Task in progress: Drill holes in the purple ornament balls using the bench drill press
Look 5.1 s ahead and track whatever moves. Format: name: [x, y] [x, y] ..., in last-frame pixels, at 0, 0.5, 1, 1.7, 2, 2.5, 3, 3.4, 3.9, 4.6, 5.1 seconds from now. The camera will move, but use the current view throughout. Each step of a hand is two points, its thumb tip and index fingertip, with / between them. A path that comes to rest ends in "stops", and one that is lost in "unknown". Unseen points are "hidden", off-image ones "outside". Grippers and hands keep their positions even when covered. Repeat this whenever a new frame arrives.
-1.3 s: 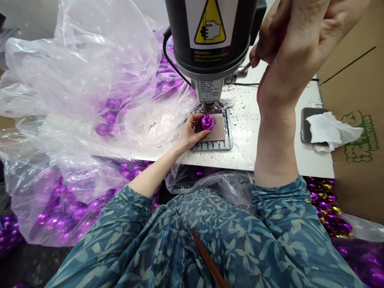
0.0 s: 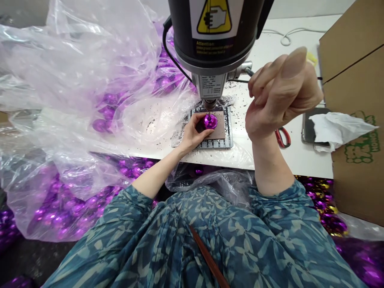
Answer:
purple ornament ball: hidden hidden hidden hidden hidden [172, 85] [172, 95] [188, 110] [201, 117] [210, 122] [210, 122]
drill press lever with red knob: [253, 75] [252, 79] [260, 69] [260, 52] [258, 50] [255, 45] [257, 47] [256, 53] [260, 57] [261, 58] [255, 70]
left hand: [215, 131]/[206, 116] [215, 131]/[207, 116] [215, 130]/[206, 115] [207, 178]/[208, 167] [178, 132]/[185, 133] [175, 91]/[173, 84] [168, 88]/[169, 89] [183, 104]/[183, 101] [206, 122]/[192, 115] [215, 128]/[208, 115] [215, 129]/[207, 115]
right hand: [296, 60]/[262, 98] [267, 96]/[254, 110] [314, 22]/[262, 77] outside/[293, 20] unknown

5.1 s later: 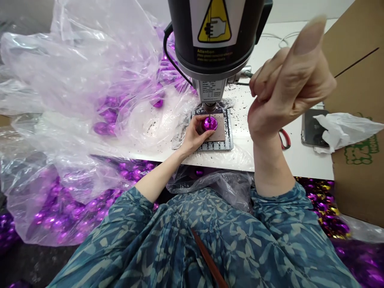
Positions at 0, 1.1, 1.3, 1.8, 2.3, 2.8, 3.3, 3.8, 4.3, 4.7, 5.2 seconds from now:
purple ornament ball: [210, 124] [206, 128] [201, 166] hidden hidden hidden hidden hidden hidden hidden hidden
purple ornament ball: [157, 102] [157, 102] [157, 102] [157, 102] [159, 93] [176, 109] [192, 123] [194, 137] [193, 136] [308, 172] [294, 203]
drill press lever with red knob: [254, 76] [257, 70] [254, 71] [253, 65] [256, 62] [255, 65] [258, 67] [260, 55] [267, 42] stops
left hand: [215, 131]/[207, 118] [212, 135]/[201, 124] [207, 170]/[202, 159] [177, 127]/[181, 124] [164, 101]/[164, 92] [172, 96]/[180, 100] [187, 110]/[194, 110] [190, 124]/[197, 129] [190, 121]/[194, 126] [180, 119]/[181, 119] unknown

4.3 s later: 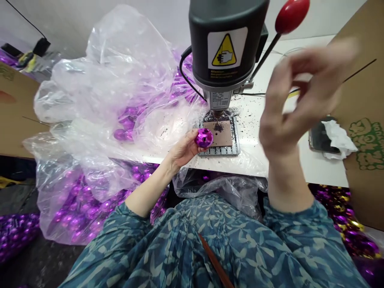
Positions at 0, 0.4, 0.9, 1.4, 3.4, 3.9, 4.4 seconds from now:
purple ornament ball: [204, 138] [315, 174] [307, 213] hidden hidden hidden hidden
purple ornament ball: hidden hidden hidden [187, 117] [209, 128] [217, 129] [218, 130]
left hand: [200, 127]/[203, 132] [189, 126]/[191, 126] unknown

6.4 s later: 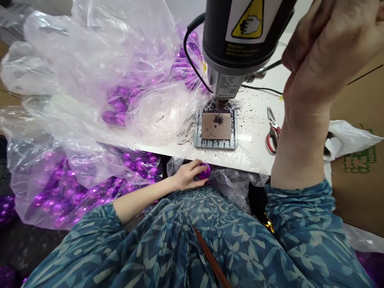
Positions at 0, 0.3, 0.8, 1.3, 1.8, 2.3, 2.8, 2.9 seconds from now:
purple ornament ball: hidden hidden [192, 80] [189, 85] [207, 122] [214, 122] [218, 122] [218, 122]
drill press lever with red knob: [280, 62] [283, 58] [285, 53] [291, 48] [287, 59] [293, 57] [288, 62] [284, 68]
left hand: [205, 178]/[207, 169] [194, 182]/[203, 174] [181, 93]/[185, 87] [191, 77]/[191, 80] [209, 128]/[206, 115] [217, 130]/[216, 117] [221, 130]/[216, 115] [221, 131]/[216, 116]

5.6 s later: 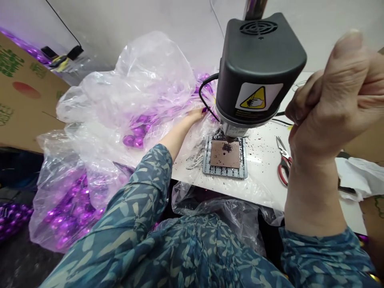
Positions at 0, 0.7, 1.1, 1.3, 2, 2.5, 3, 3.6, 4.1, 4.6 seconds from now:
purple ornament ball: hidden [204, 140] [216, 145] [220, 147] [225, 151] [225, 152] [225, 151] [207, 202] hidden hidden
drill press lever with red knob: [287, 113] [286, 119] [292, 126] [293, 127] [293, 131] [280, 135] [272, 134] [286, 132] [285, 128] [284, 123]
right hand: [355, 32]/[304, 103] [365, 42]/[311, 99] unknown

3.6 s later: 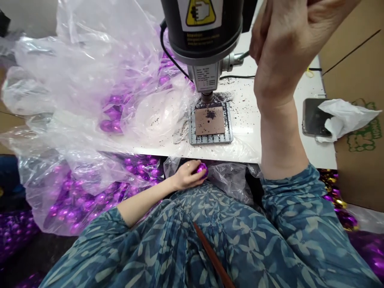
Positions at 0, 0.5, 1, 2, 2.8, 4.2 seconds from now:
purple ornament ball: [164, 81] [164, 81] [169, 82] [190, 114] [209, 116] [210, 115]
drill press lever with red knob: [251, 52] [249, 44] [246, 34] [251, 46] [255, 49] [247, 72]
left hand: [204, 176]/[204, 168] [182, 134]/[187, 137] [174, 89]/[176, 83] [196, 116]/[191, 110] [213, 126]/[206, 111] [218, 125]/[208, 111]

